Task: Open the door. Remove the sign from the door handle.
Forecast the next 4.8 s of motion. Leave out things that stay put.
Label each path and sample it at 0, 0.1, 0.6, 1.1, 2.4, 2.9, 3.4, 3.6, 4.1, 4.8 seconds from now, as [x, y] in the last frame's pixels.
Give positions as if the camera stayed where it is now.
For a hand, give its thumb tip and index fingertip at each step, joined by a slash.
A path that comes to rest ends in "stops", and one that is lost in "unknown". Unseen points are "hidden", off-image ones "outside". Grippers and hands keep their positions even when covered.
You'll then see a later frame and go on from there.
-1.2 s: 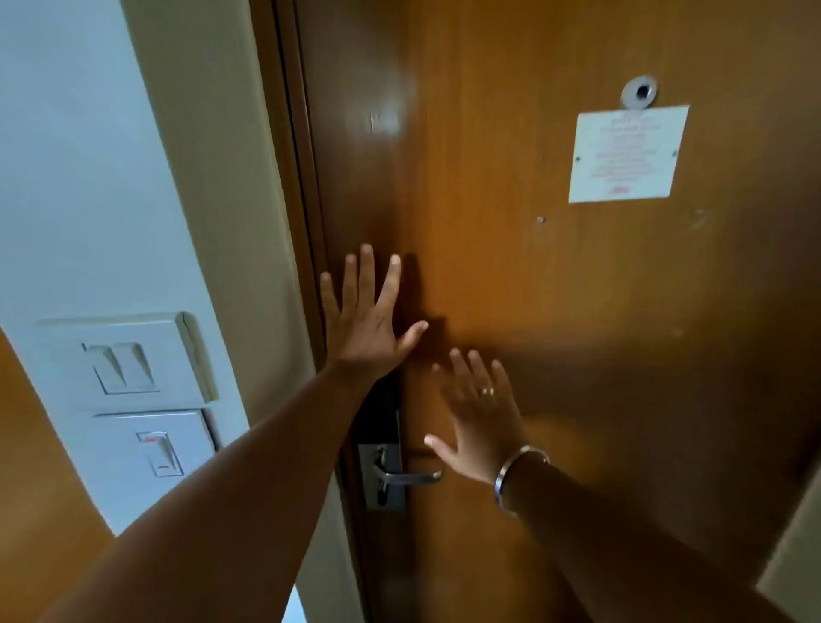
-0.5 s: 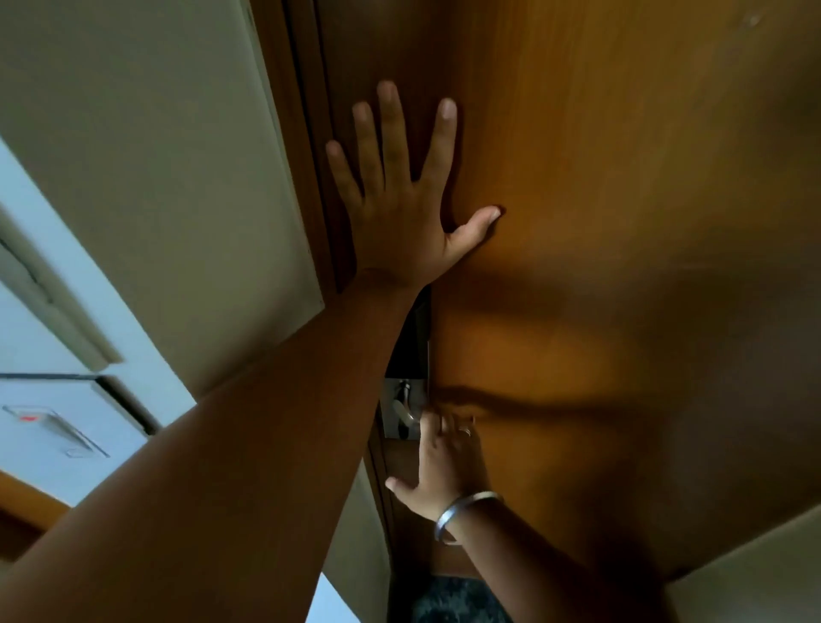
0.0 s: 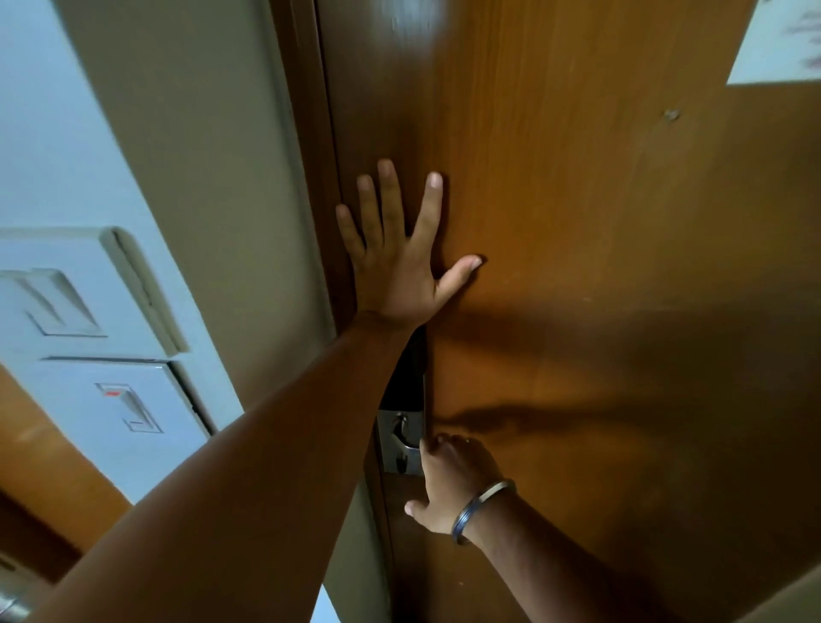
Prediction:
brown wooden door: [590, 283] [599, 282] [623, 355] [659, 590] hidden hidden hidden hidden hidden hidden
left hand: [474, 250]/[420, 174] [475, 258]/[422, 173] [494, 310]/[431, 208] outside/[271, 517] outside outside outside outside outside outside
right hand: [405, 500]/[424, 451] [409, 512]/[424, 457] [417, 610]/[430, 531] outside unknown

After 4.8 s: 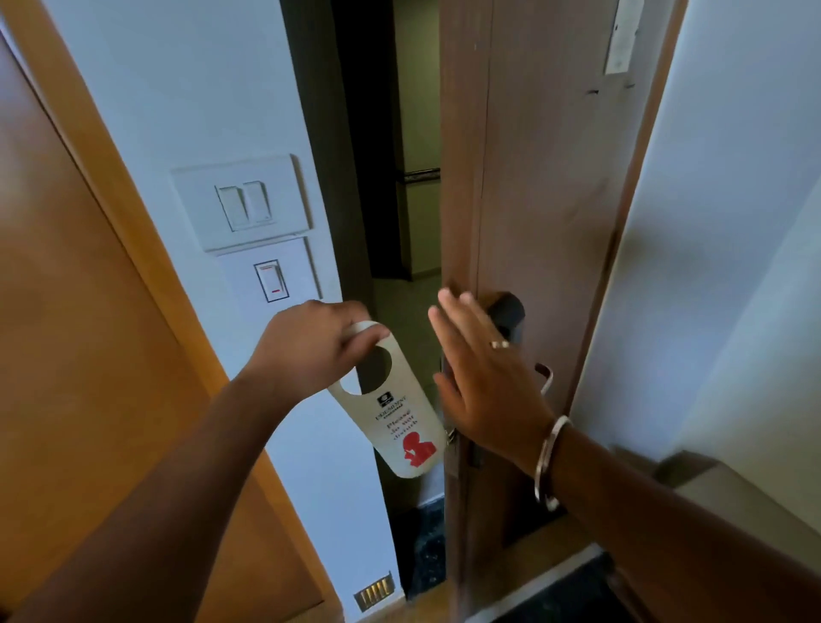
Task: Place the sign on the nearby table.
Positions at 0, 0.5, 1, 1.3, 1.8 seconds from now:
brown wooden door: [545, 244] [520, 239] stops
white do-not-disturb sign: [391, 405] [496, 392] [687, 449] [729, 503] [732, 587]
left hand: [380, 324]/[366, 333] [492, 343]/[477, 351] [635, 396]/[632, 400] [675, 451]/[676, 446] [678, 526]/[672, 520]
right hand: [435, 367]/[436, 304] [509, 402]/[514, 395] [720, 461]/[722, 471] [764, 523]/[770, 526] [783, 604]/[788, 609]

